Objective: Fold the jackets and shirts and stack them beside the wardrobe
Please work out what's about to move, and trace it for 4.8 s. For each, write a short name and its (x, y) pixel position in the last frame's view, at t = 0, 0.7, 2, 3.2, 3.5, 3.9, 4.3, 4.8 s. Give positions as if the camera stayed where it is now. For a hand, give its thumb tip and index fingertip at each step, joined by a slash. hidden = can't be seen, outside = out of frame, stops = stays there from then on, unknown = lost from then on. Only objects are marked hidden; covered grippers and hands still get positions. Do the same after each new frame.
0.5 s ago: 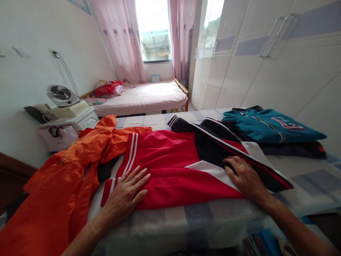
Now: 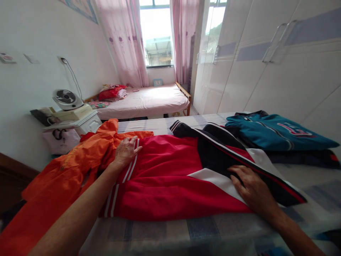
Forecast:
red, black and white track jacket: (184, 174) (185, 177) (191, 165) (197, 179) (194, 175) (190, 176) stops
left hand: (140, 145)/(136, 138) (151, 149)/(154, 143) (182, 133)/(192, 127) (141, 175)/(145, 173) (140, 174)/(136, 165) (132, 159)/(132, 156) (120, 185)/(124, 183) (138, 198)/(144, 178)
right hand: (232, 176)/(228, 170) (232, 176)/(228, 170) (234, 176)/(227, 170) (253, 180)/(245, 173) (255, 180)/(248, 175) (263, 177)/(255, 171) (268, 187)/(260, 181) (258, 193)/(243, 183)

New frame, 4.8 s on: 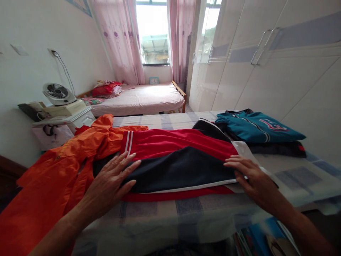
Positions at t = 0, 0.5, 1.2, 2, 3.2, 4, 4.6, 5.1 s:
red, black and white track jacket: (181, 164) (181, 165) (182, 160) (183, 163) (178, 170) (179, 168) (187, 169) (176, 171)
left hand: (132, 181)/(138, 165) (166, 150)/(170, 146) (167, 144)/(171, 140) (139, 138)/(142, 136) (122, 149)/(123, 148) (186, 188)/(193, 171) (190, 163)/(190, 160) (148, 151)/(150, 148)
right hand: (236, 175)/(225, 168) (210, 130)/(215, 123) (208, 120)/(211, 116) (231, 123)/(231, 121) (221, 131)/(222, 132) (215, 174)/(207, 177) (238, 150)/(232, 151) (222, 139)/(219, 141)

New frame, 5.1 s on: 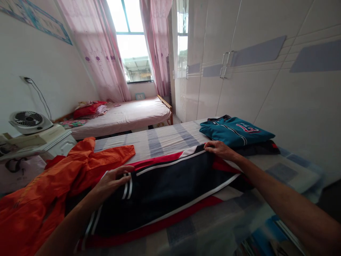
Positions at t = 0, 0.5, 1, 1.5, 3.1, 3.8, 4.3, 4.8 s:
red, black and white track jacket: (165, 192) (170, 187) (174, 188) (178, 185) (212, 175) (216, 172) (189, 142) (172, 180)
left hand: (132, 176)/(134, 171) (131, 197)/(131, 182) (86, 211)/(90, 202) unknown
right hand: (206, 149)/(204, 150) (186, 166)/(182, 157) (184, 174)/(181, 164) (184, 174)/(181, 163) (254, 153)/(250, 146) (246, 196)/(242, 183) (205, 154)/(199, 148) unknown

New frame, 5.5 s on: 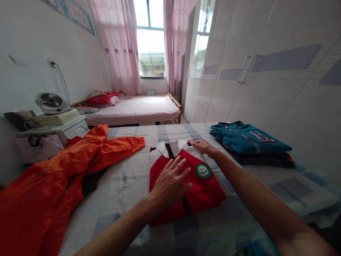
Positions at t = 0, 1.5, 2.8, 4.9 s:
red, black and white track jacket: (184, 181) (189, 166) (178, 172) (255, 134)
left hand: (191, 185)/(192, 169) (201, 143)/(195, 144) (173, 200)/(179, 182) (153, 169)/(158, 168)
right hand: (189, 142)/(191, 147) (199, 161)/(199, 156) (233, 211)/(225, 209) (268, 149)/(273, 146)

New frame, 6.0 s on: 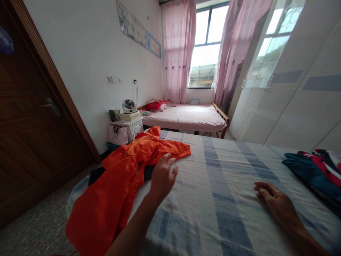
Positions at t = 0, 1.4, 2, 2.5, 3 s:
orange hooded jacket: (123, 174) (193, 188) (192, 199) (188, 215) (256, 211)
left hand: (174, 166)/(175, 159) (216, 218)/(224, 207) (148, 214)/(157, 198) unknown

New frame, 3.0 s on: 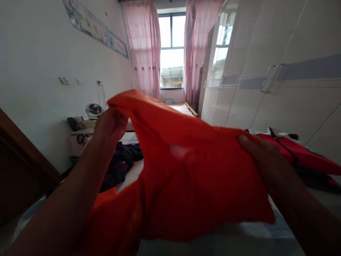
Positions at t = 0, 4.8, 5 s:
orange hooded jacket: (184, 171) (182, 154) (184, 159)
left hand: (131, 105)/(134, 105) (138, 164)/(142, 163) (142, 168)/(144, 169)
right hand: (242, 140)/(231, 139) (232, 160)/(230, 162) (228, 169)/(226, 168)

